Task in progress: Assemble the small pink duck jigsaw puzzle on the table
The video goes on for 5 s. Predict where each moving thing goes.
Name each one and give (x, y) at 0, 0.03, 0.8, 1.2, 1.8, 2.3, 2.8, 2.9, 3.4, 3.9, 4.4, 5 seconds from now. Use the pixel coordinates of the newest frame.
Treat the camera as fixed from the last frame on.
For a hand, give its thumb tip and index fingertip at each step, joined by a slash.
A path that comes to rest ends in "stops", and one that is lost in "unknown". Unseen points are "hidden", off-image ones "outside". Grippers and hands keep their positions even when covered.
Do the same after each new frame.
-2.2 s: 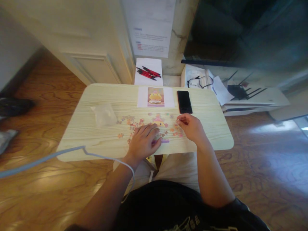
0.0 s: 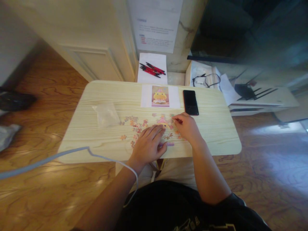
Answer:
right hand: (177, 121)/(172, 119) (176, 121)/(171, 119) (176, 121)/(171, 119) (176, 121)/(172, 119) (172, 122)/(170, 121) (172, 121)/(169, 121) (181, 116)/(178, 114) (182, 116)/(178, 114) (174, 116)/(171, 114) (182, 116)/(179, 114) (179, 119)/(178, 117) (178, 119)/(176, 117)

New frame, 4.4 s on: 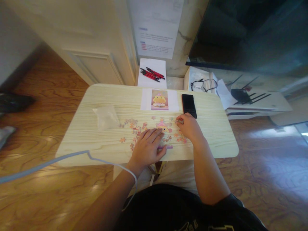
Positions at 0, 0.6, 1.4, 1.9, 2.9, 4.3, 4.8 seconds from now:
pale lilac jigsaw piece: (177, 121) (176, 121) (172, 120) (169, 121) (166, 122) (169, 120) (171, 118)
right hand: (178, 122)/(177, 120) (177, 122)/(175, 120) (174, 121)/(172, 119) (171, 121)/(169, 119) (169, 122)/(167, 121) (172, 120)/(169, 119) (175, 119)/(171, 117)

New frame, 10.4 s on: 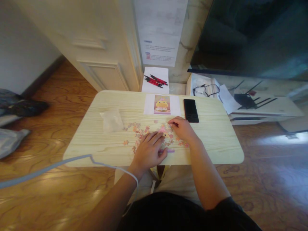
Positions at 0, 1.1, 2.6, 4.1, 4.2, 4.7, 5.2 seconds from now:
greyish mauve jigsaw piece: (130, 124) (130, 124) (130, 124) (126, 126) (127, 127) (162, 123) (166, 125)
left hand: (165, 149)/(167, 140) (165, 149)/(167, 139) (166, 150)/(167, 140) (138, 143)/(140, 141) (135, 144)/(137, 142) (158, 146)/(160, 139) (171, 147)/(171, 137)
right hand: (172, 124)/(168, 124) (172, 125)/(168, 123) (169, 125)/(168, 125) (131, 127)/(127, 124) (131, 127)/(127, 126) (165, 123)/(162, 122) (169, 125)/(165, 124)

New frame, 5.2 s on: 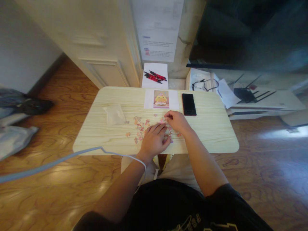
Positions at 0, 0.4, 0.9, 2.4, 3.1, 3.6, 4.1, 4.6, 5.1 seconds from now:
greyish mauve jigsaw piece: (165, 118) (172, 115) (172, 118) (170, 119) (167, 120) stops
right hand: (168, 118)/(164, 117) (174, 116)/(172, 115) (174, 119)/(172, 119) (172, 120)/(170, 119) (169, 120)/(167, 120) (172, 118)/(168, 118) (174, 118)/(168, 120) (173, 119)/(169, 120) (168, 119)/(168, 120)

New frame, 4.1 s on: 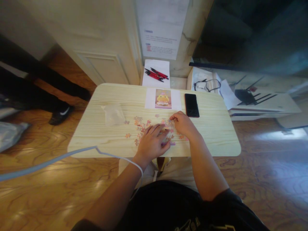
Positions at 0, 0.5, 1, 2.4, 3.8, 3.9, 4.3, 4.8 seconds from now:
right hand: (176, 119)/(170, 120) (176, 120)/(171, 121) (171, 120)/(170, 121) (169, 121)/(167, 121) (180, 120)/(174, 119) (184, 119)/(178, 118) (177, 114)/(174, 114) (173, 118)/(172, 119)

